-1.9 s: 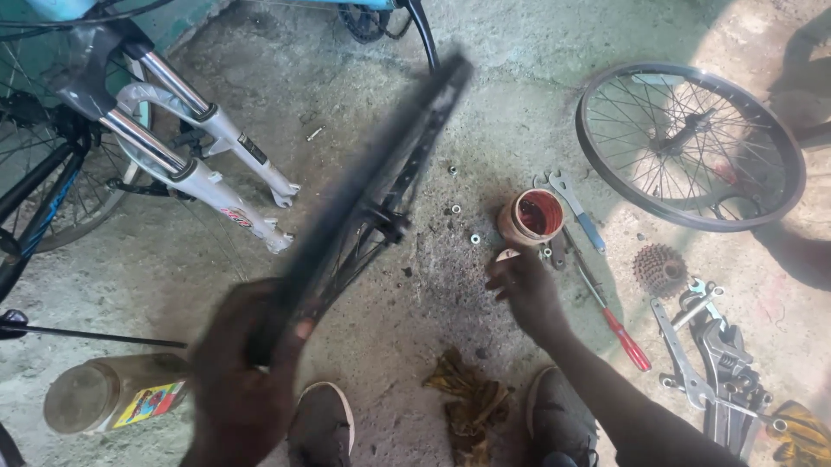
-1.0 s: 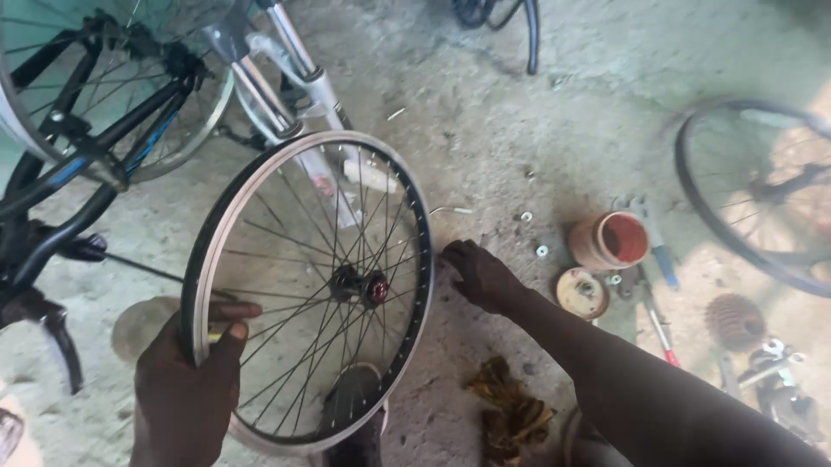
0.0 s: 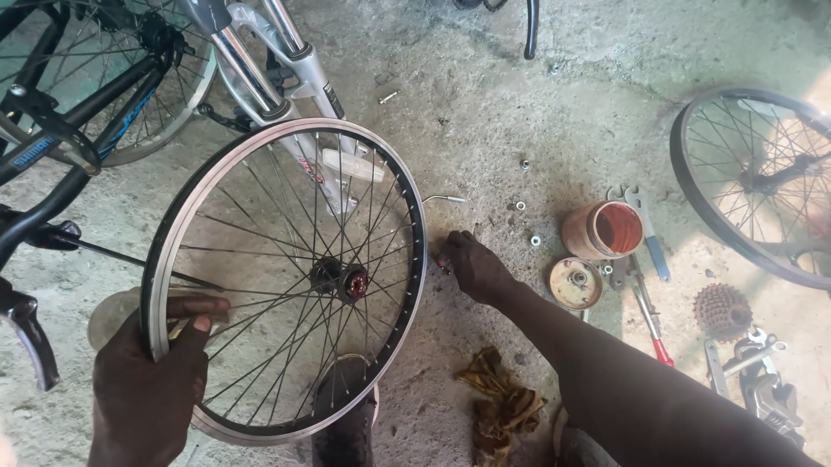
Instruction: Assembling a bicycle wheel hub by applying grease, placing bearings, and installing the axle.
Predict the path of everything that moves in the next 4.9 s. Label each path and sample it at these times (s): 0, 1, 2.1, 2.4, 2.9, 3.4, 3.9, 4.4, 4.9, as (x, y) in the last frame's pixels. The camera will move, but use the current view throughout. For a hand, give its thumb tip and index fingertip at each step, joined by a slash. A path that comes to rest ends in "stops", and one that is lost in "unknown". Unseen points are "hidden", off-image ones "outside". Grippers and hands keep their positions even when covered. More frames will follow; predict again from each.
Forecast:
black and silver spoked wheel: (309, 279) (306, 280) (363, 280) (429, 267) stops
dirty yellow-brown rag: (501, 403) (501, 403) (501, 422) (500, 421) (540, 423) stops
small greasy ball bearing: (440, 261) (460, 260) hidden hidden (528, 328) (476, 274) (470, 272) (473, 272) hidden
left hand: (201, 331)/(207, 312) (195, 332)/(202, 309) (276, 344)/(284, 322) (343, 319)/(355, 298) (341, 315)/(342, 300) (342, 319)/(344, 305) stops
right hand: (447, 259)/(445, 254) (467, 257)/(461, 261) (514, 408)/(496, 370) (519, 415)/(516, 412) (540, 329)/(533, 321) (484, 280)/(484, 267) (474, 285)/(477, 275) (477, 286)/(480, 273) (487, 315)/(496, 301)

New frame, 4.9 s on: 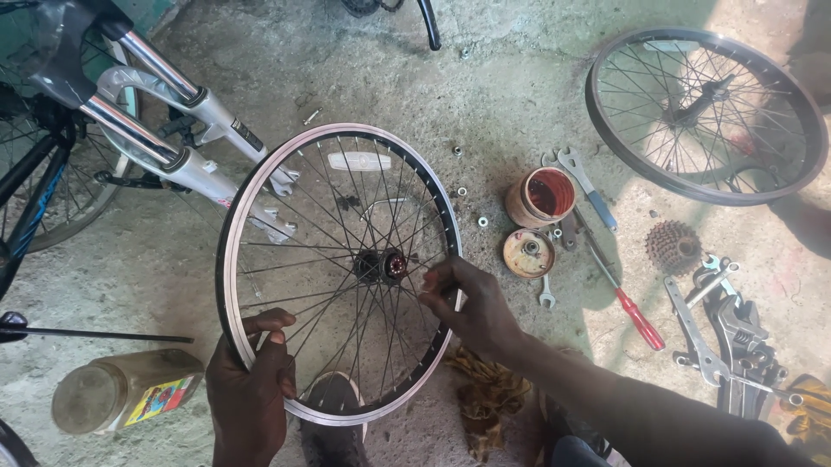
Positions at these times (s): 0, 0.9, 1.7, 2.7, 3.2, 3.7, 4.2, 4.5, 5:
dirty yellow-brown rag: (487, 397) (490, 417) (505, 399) stops
right hand: (424, 302)/(428, 286) (492, 403)/(488, 388) (402, 334)/(387, 272) (412, 328)/(399, 273) (413, 329)/(397, 279) (402, 286)/(397, 262) (393, 278)/(395, 272) stops

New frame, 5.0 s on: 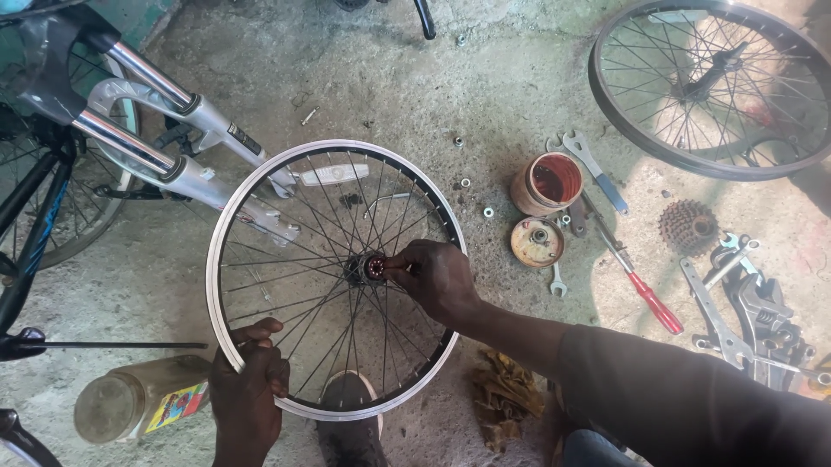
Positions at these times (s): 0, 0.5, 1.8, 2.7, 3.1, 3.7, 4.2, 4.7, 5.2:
right hand: (388, 275)/(389, 270) (390, 276)/(390, 270) (400, 290)/(387, 272) (395, 295)/(382, 269) (394, 298)/(379, 271) (403, 301)/(393, 265) (401, 308)/(388, 270) (397, 305)/(382, 273) (397, 316)/(376, 274)

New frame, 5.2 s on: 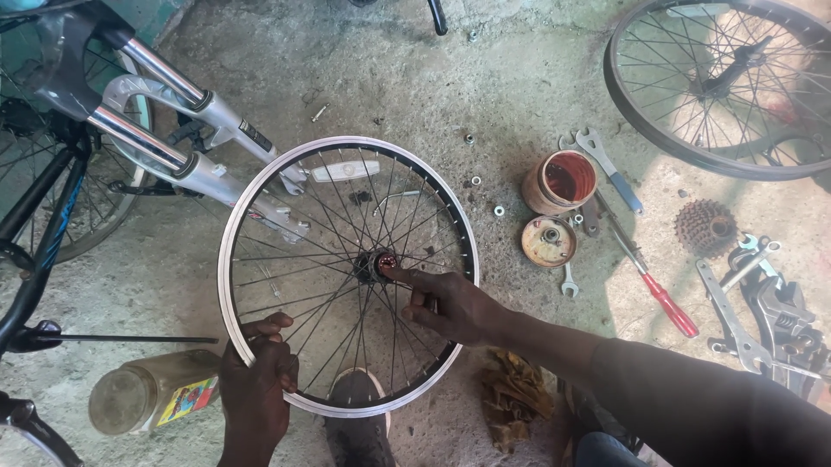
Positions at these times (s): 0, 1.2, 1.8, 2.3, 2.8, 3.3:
dirty yellow-brown rag: (514, 397) (514, 397) (514, 397) (514, 397) (514, 397) (497, 387)
right hand: (407, 315)/(387, 272) (418, 315)/(392, 275) (417, 322)/(393, 274) (416, 308)/(401, 266) (443, 338)/(429, 308) (518, 418)/(514, 410)

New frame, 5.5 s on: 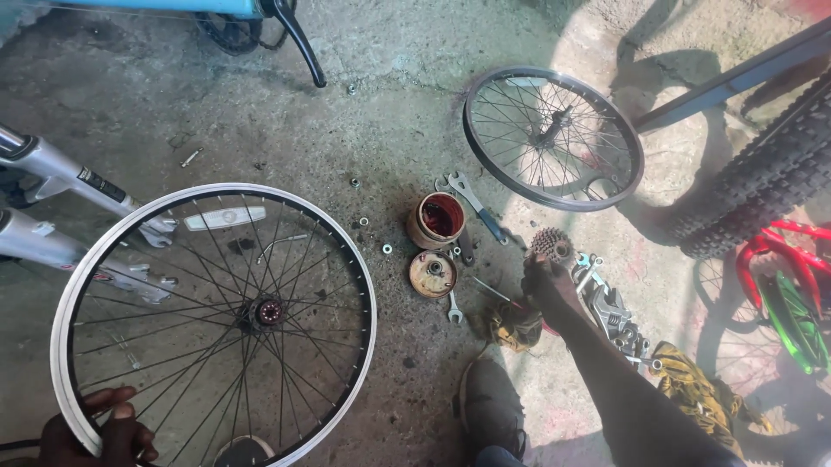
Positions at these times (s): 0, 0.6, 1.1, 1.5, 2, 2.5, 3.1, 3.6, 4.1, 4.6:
black and silver spoked wheel: (236, 322) (249, 331) (234, 336) (234, 336) (245, 360) (210, 358) outside outside outside outside
dark threaded axle with cone: (523, 246) (320, 300) (287, 341) (320, 318) (322, 354) (814, 301) hidden hidden hidden hidden
left hand: (124, 410)/(123, 397) (140, 420)/(59, 417) (141, 425)/(44, 418) (295, 429)/(292, 401) (252, 371)/(250, 331) (182, 368)/(186, 334) outside outside outside outside
right hand: (534, 258)/(523, 268) (413, 319)/(402, 300) (391, 343)/(382, 318) (407, 331)/(391, 319) (428, 324)/(409, 310) outside unknown

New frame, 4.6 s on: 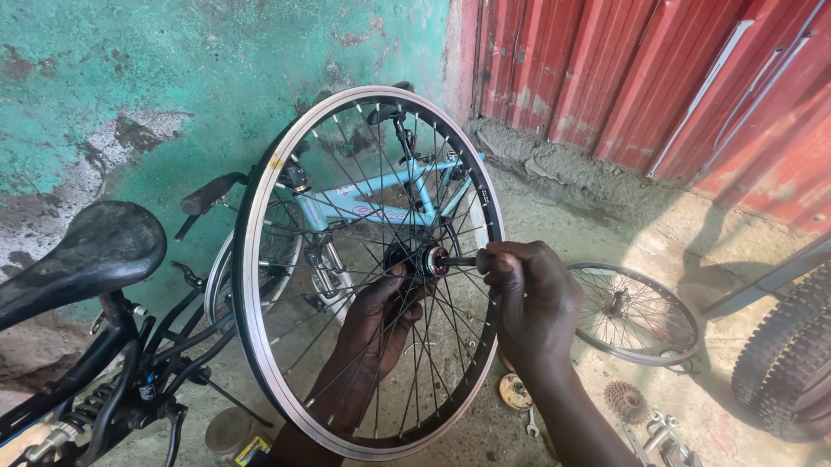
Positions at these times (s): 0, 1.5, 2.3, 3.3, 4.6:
black and silver spoked wheel: (387, 267) (392, 273) (470, 216) (431, 258) (356, 260)
dark threaded axle with cone: (465, 261) (438, 257) (451, 195) (404, 256) (414, 248)
left hand: (399, 274)/(410, 271) (398, 269)/(414, 264) (306, 253)/(318, 258) (423, 279)/(368, 225) (371, 251)/(371, 245)
right hand: (506, 252)/(489, 252) (500, 248)/(520, 257) (586, 237)/(558, 241) (459, 265)/(459, 259) (445, 269)/(456, 249)

